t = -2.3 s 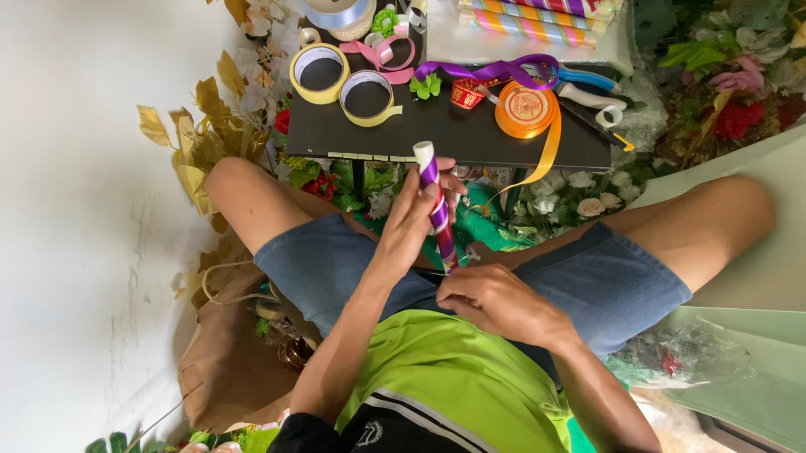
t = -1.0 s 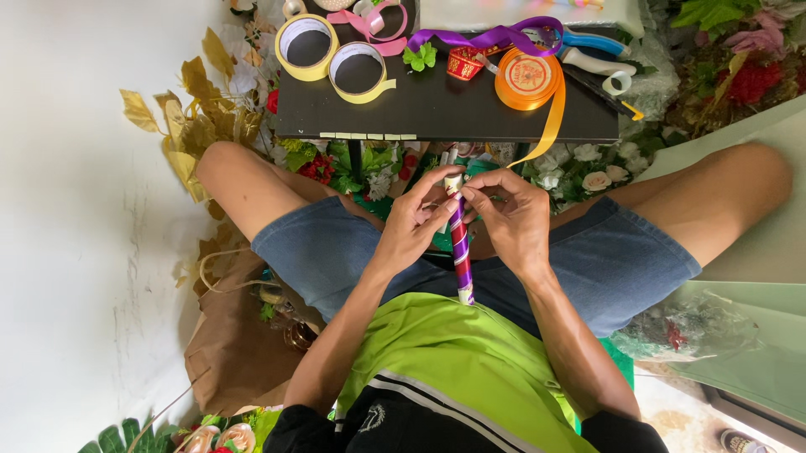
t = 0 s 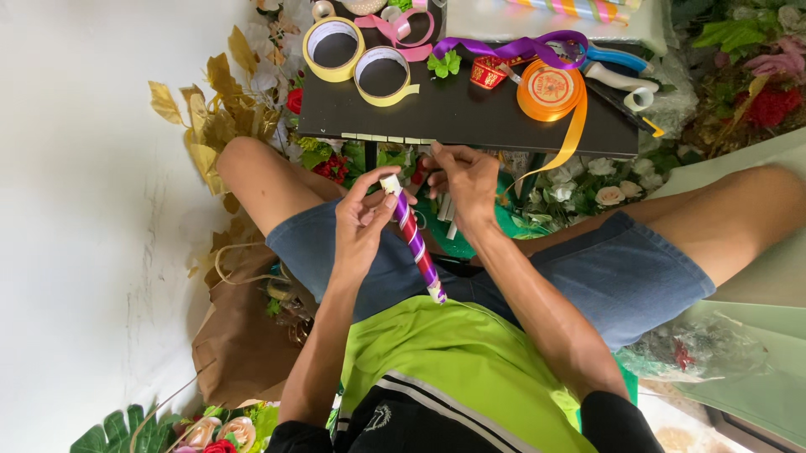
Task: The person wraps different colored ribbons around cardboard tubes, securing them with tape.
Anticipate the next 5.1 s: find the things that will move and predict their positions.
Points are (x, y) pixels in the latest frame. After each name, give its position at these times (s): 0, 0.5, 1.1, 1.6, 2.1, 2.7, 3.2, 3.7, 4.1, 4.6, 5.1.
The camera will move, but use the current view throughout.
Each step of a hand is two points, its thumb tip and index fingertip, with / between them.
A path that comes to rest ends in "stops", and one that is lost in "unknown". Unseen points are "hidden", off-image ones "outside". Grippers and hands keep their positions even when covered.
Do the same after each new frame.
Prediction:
purple and red ribbon-wrapped tube: (414, 239) (409, 247) (422, 257) (426, 260) (427, 261) (429, 263) (432, 264) (432, 264) (428, 266) (433, 268) (429, 224)
small piece of masking tape: (428, 142) (423, 142) (419, 211) (417, 210) (418, 209) (418, 210) (423, 212) (425, 212) hidden hidden hidden
left hand: (395, 197)/(400, 171) (393, 204)/(398, 178) (411, 215)/(416, 187) (416, 218)/(419, 190) (419, 218)/(424, 190) (420, 221)/(425, 194) (425, 222)/(432, 193) (426, 223)/(433, 194) (418, 223)/(419, 180) (426, 229)/(427, 182) (410, 187)/(405, 149)
right hand: (434, 146)/(430, 154) (430, 140)/(426, 149) (424, 208)/(429, 208) (424, 206)/(427, 208) (426, 207)/(431, 207) (423, 211)/(432, 207) (429, 212)/(437, 209) (427, 212)/(437, 204) (431, 205)/(427, 201) (427, 204)/(431, 220) (438, 228)/(435, 203)

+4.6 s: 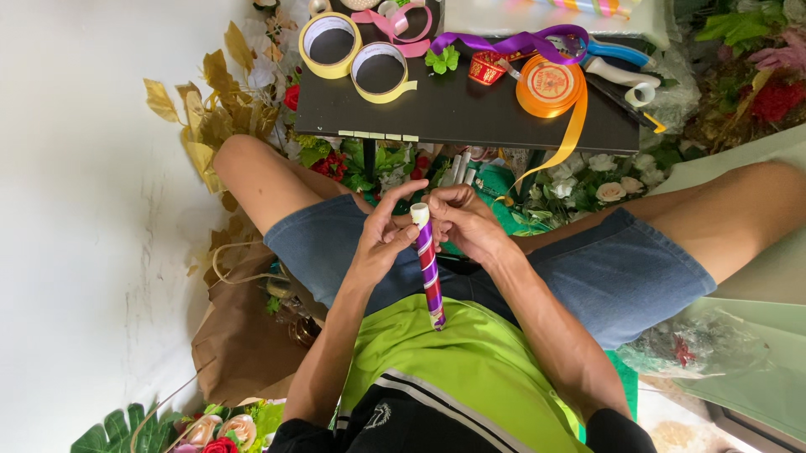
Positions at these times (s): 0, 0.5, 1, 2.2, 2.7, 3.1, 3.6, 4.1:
purple and red ribbon-wrapped tube: (429, 267) (425, 223) (453, 194) (456, 193) (459, 191) (460, 197) (454, 190) (465, 190)
thin white ribbon: hidden hidden (427, 162) (433, 157) (440, 155) (439, 157) (439, 159) (448, 167)
left hand: (422, 228)/(423, 180) (405, 186)/(399, 147) (423, 176)/(426, 167) (431, 169)/(437, 182) (435, 173)/(442, 187) (438, 174)/(444, 185) (439, 171)/(443, 182) (448, 175)/(453, 185)
right hand: (424, 202)/(427, 218) (434, 226)/(431, 201) (462, 224)/(454, 219) (467, 216)/(457, 226) (472, 213)/(462, 228) (473, 214)/(457, 225) (450, 223)/(476, 154) (461, 216)/(455, 159)

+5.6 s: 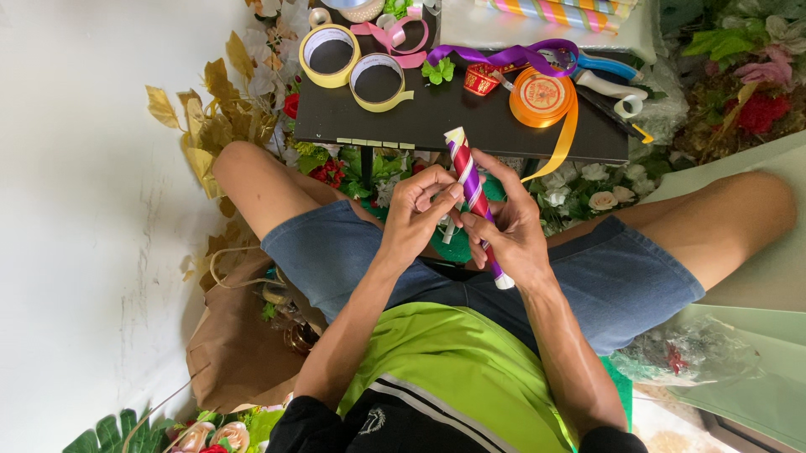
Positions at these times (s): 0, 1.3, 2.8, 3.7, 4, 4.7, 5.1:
purple and red ribbon-wrapped tube: (479, 208) (457, 191) (484, 178) (494, 188) (494, 182) (498, 180) (506, 179)
thin white ribbon: (463, 175) hidden (455, 210) (467, 213) (468, 208) (483, 205) (492, 204)
left hand: (460, 187)/(463, 196) (435, 182)/(434, 143) (434, 189)/(436, 213) (444, 196)/(434, 229) (443, 195)/(433, 228) (444, 201)/(465, 228) (455, 203)/(473, 230)
right hand: (462, 218)/(474, 152) (452, 199)/(459, 145) (472, 218)/(473, 219) (481, 214)/(481, 219) (483, 208)/(483, 214) (484, 203)/(486, 206) (495, 201)/(499, 206)

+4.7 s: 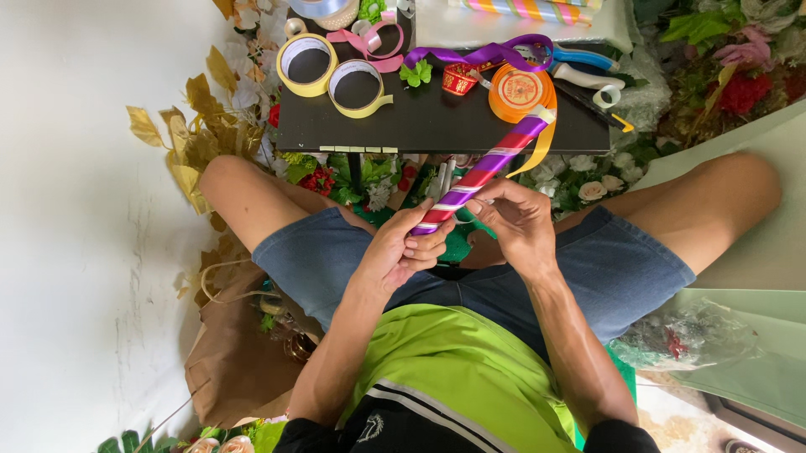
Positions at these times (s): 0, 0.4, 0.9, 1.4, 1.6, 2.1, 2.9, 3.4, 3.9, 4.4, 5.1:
purple and red ribbon-wrapped tube: (479, 179) (486, 178) (483, 177) (461, 173) (456, 179) (452, 181) (460, 184) (460, 190) (463, 197) (463, 193) (450, 206)
left hand: (426, 203)/(449, 228) (438, 204)/(457, 230) (449, 211)/(457, 193) (432, 197)/(456, 196) (426, 194)/(454, 200) (431, 197)/(456, 200) (441, 215)/(467, 208) (443, 215)/(468, 223) (441, 221)/(473, 248) (445, 212)/(455, 181) (445, 209)/(462, 191)
right hand: (464, 203)/(466, 206) (475, 200)/(480, 205) (460, 212)/(466, 218) (480, 200)/(473, 198) (487, 201)/(480, 202) (483, 197)/(476, 198) (480, 196)/(473, 202) (471, 198)/(466, 203) (475, 205)/(478, 211) (467, 206)/(471, 211) (482, 200)/(476, 197)

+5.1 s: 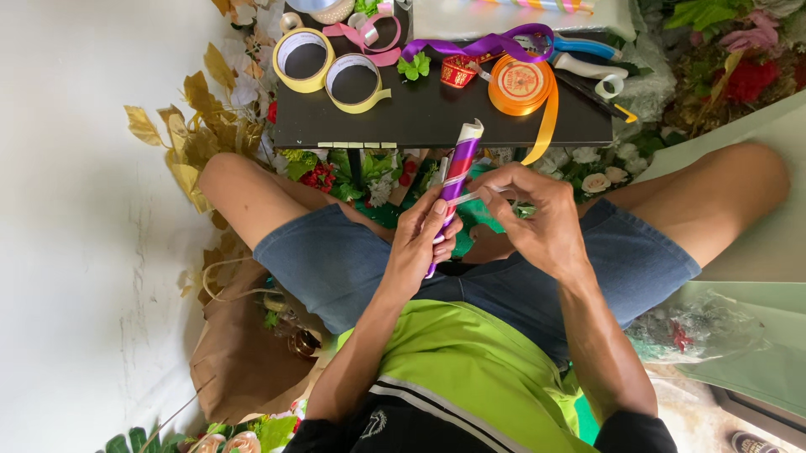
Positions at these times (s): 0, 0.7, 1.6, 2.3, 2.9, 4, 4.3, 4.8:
purple and red ribbon-wrapped tube: (450, 201) (450, 191) (454, 201) (453, 210) (455, 213) (457, 217) (458, 222) (459, 199)
left hand: (444, 204)/(461, 185) (445, 209)/(444, 166) (445, 218)/(457, 181) (446, 220)/(464, 196) (447, 222)/(466, 211) (446, 224)/(473, 223) (446, 224)/(469, 231) (458, 209)/(452, 166)
right hand: (481, 195)/(475, 192) (482, 203)/(478, 199) (496, 190)/(492, 187) (489, 191)/(486, 190) (484, 191)/(481, 195) (481, 195)/(481, 194) (478, 203)/(480, 206) (468, 196)/(471, 197)

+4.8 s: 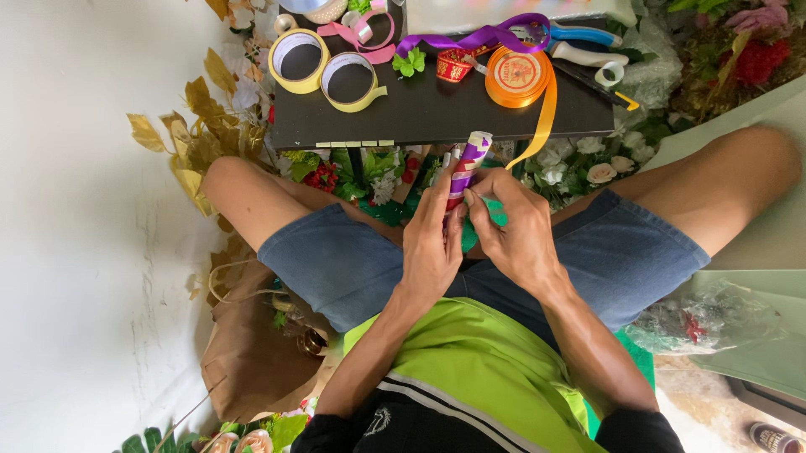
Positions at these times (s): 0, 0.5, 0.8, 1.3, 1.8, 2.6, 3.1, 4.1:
purple and red ribbon-wrapped tube: (456, 195) (456, 193) (453, 192) (434, 202) (434, 216) (433, 222) (434, 214) (433, 223)
left hand: (456, 205)/(448, 162) (461, 205)/(451, 160) (458, 206)/(448, 161) (435, 205)/(433, 160) (433, 210)/(446, 170) (436, 214)/(455, 186) (442, 210)/(449, 178) (439, 208)/(455, 184)
right hand: (465, 192)/(468, 193) (467, 196)/(468, 204) (464, 197)/(465, 206) (490, 176)/(482, 179) (493, 174)/(490, 176) (483, 171)/(479, 174) (485, 171)/(476, 171) (475, 172)/(472, 177)

